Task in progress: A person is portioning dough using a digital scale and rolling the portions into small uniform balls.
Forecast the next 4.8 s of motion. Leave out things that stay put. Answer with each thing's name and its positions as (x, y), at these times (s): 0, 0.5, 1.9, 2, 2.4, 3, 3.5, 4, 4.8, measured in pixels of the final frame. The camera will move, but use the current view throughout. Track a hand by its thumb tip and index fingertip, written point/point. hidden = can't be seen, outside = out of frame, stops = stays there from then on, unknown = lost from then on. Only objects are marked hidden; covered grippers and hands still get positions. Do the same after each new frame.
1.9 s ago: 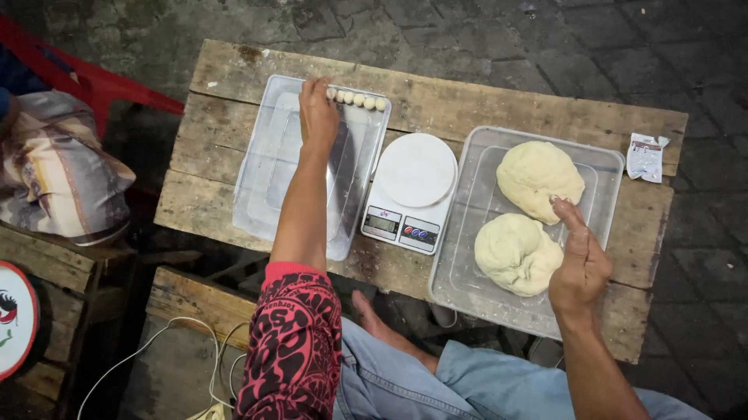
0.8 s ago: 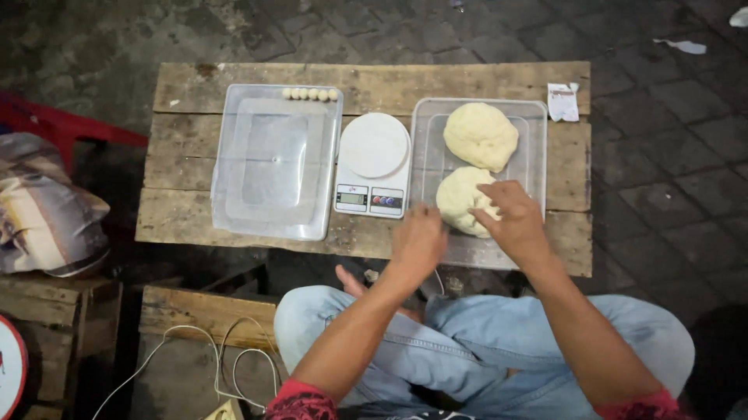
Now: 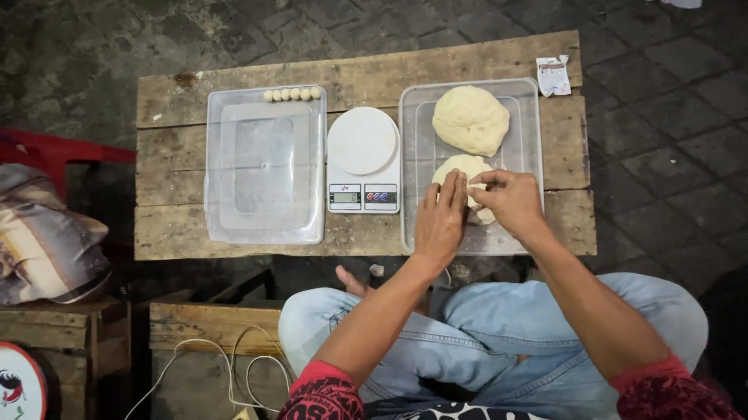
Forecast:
small dough ball: hidden (512, 165) (353, 146) (352, 147) (354, 149) (354, 149) (361, 152) (470, 173) hidden
left hand: (465, 202)/(465, 174) (490, 207)/(451, 159) (363, 148)/(355, 136) (362, 148)/(354, 140) (337, 136)/(315, 120) (325, 137)/(319, 120) (370, 159)/(350, 148) (473, 187)/(464, 161) (482, 184)/(494, 184)
right hand: (471, 195)/(474, 181) (518, 159)/(515, 146) (518, 162)/(499, 145) (513, 162)/(494, 148) (511, 160)/(499, 148) (504, 189)/(502, 177) (482, 198)/(489, 192) (479, 183)/(482, 165) (500, 206)/(491, 148)

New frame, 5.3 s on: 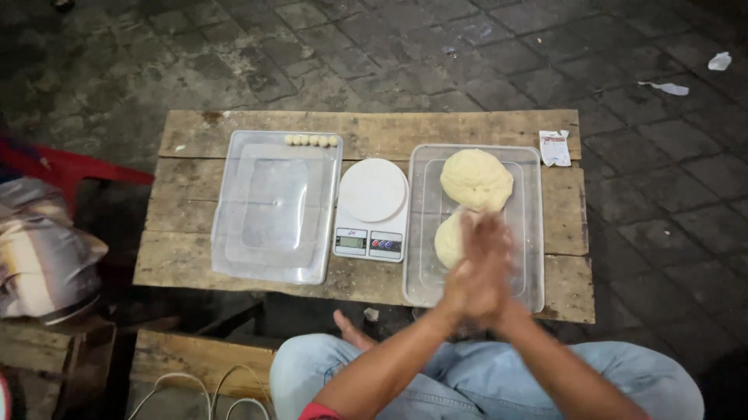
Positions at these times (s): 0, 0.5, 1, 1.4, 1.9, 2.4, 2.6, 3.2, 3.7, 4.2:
small dough ball: hidden hidden hidden hidden (461, 323) (275, 166) (278, 148) (286, 145) (288, 137) (288, 137)
left hand: (502, 259)/(516, 265) (488, 324)/(503, 324) (449, 378)/(483, 330) (540, 354)/(543, 319) (450, 300)/(462, 308) (282, 171)/(277, 160) (279, 154)/(275, 139) (289, 151)/(286, 137) (294, 143)/(279, 128) (450, 376)/(423, 408)
right hand: (470, 247)/(493, 231) (498, 310)/(512, 259) outside (510, 408)/(518, 340) (525, 324)/(530, 281) (494, 337)/(502, 312) (496, 331)/(501, 308) (496, 325)/(501, 307) (495, 320)/(498, 301) (498, 327)/(503, 308)

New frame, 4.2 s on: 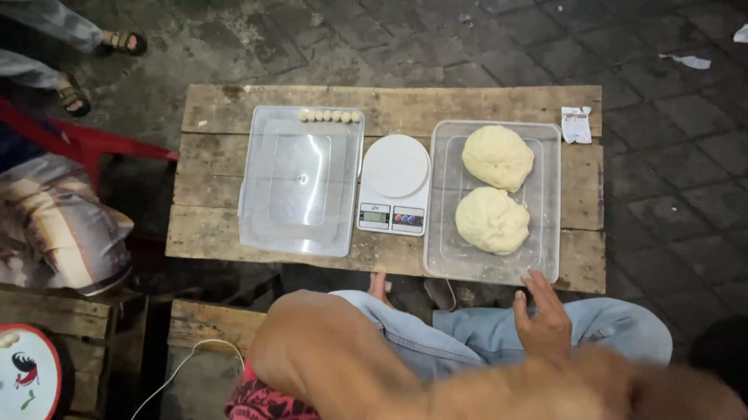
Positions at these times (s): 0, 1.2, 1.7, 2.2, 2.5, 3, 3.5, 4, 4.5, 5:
small dough ball: hidden hidden (524, 236) (548, 227) (507, 230) (445, 178) (420, 171) (398, 165) (393, 155) (450, 193)
left hand: (542, 332)/(515, 360) (493, 263)/(490, 261) (490, 262)/(490, 261) (487, 267)/(486, 268) (515, 250)/(499, 223) (443, 185)/(431, 173) (410, 176)/(400, 159) (496, 249)/(489, 246) (400, 167)/(392, 158) (445, 199)/(451, 173)
right hand: (521, 297)/(525, 279) (518, 240)/(538, 229) (518, 241)/(530, 233) (547, 227)/(560, 218) (521, 235)/(529, 222) (562, 227)/(543, 223) (556, 257)/(547, 254) (526, 256)/(532, 254) (524, 253)/(527, 253) (507, 274)/(505, 273)

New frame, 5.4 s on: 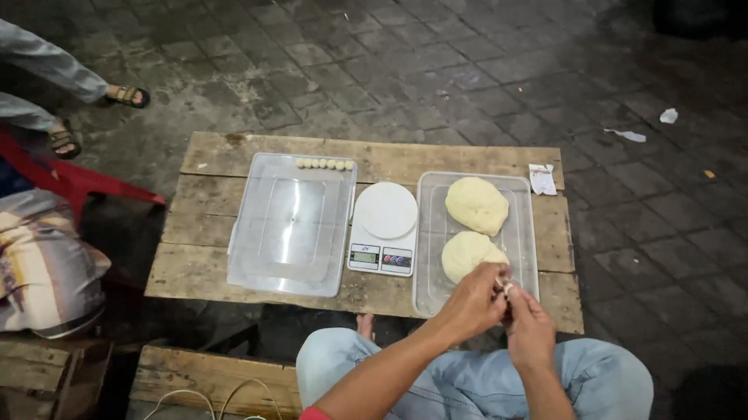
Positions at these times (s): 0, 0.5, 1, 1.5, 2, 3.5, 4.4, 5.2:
small dough ball: (504, 286) hidden hidden hidden hidden hidden hidden (410, 180)
left hand: (500, 295)/(506, 271) (483, 264)/(499, 254) (500, 283)/(501, 250) (498, 285)/(507, 297) (486, 269)/(503, 280) (471, 257)/(487, 253) (479, 262)/(484, 263) (414, 192)/(411, 180)
right hand: (517, 295)/(511, 285) (484, 289)/(495, 252) (485, 281)/(493, 230) (492, 268)/(498, 219) (488, 277)/(494, 231) (454, 282)/(481, 223) (471, 251)/(462, 215) (547, 269)/(541, 253)

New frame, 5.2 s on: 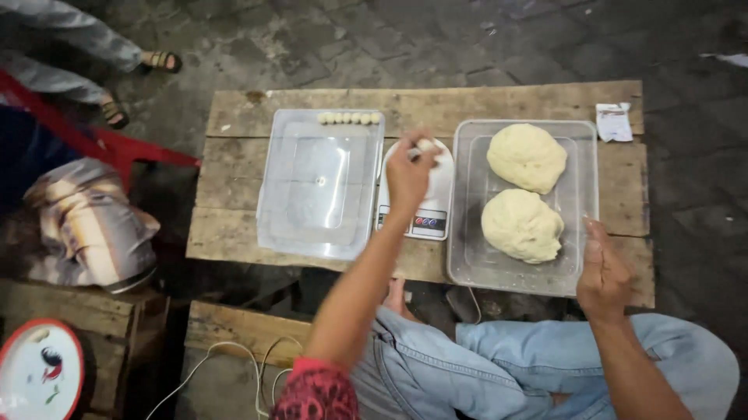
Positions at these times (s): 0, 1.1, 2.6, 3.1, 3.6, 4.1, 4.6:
small dough ball: (424, 145) (378, 134) stops
left hand: (430, 159)/(427, 145) (378, 138)/(378, 127) unknown

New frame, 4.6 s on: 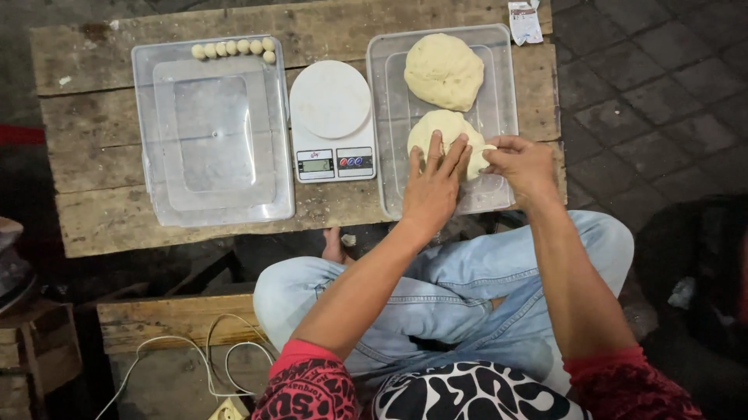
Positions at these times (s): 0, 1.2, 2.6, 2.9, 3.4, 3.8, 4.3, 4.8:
small dough piece: (485, 154) (409, 112) (326, 105) (324, 104) (360, 103) (477, 173) hidden hidden
left hand: (454, 180)/(469, 145) (410, 117)/(405, 104) (284, 86)/(284, 76) (326, 115)/(303, 83) (362, 118)/(358, 115) (475, 184)/(454, 134) (486, 171)/(502, 166) (431, 159)/(443, 131)
right hand: (488, 156)/(493, 143) (520, 143)/(532, 122) (501, 172)/(500, 160) (498, 174)/(497, 164) (489, 183)/(493, 165) (480, 180)/(487, 166) (493, 150)/(498, 92) (448, 167)/(462, 115)

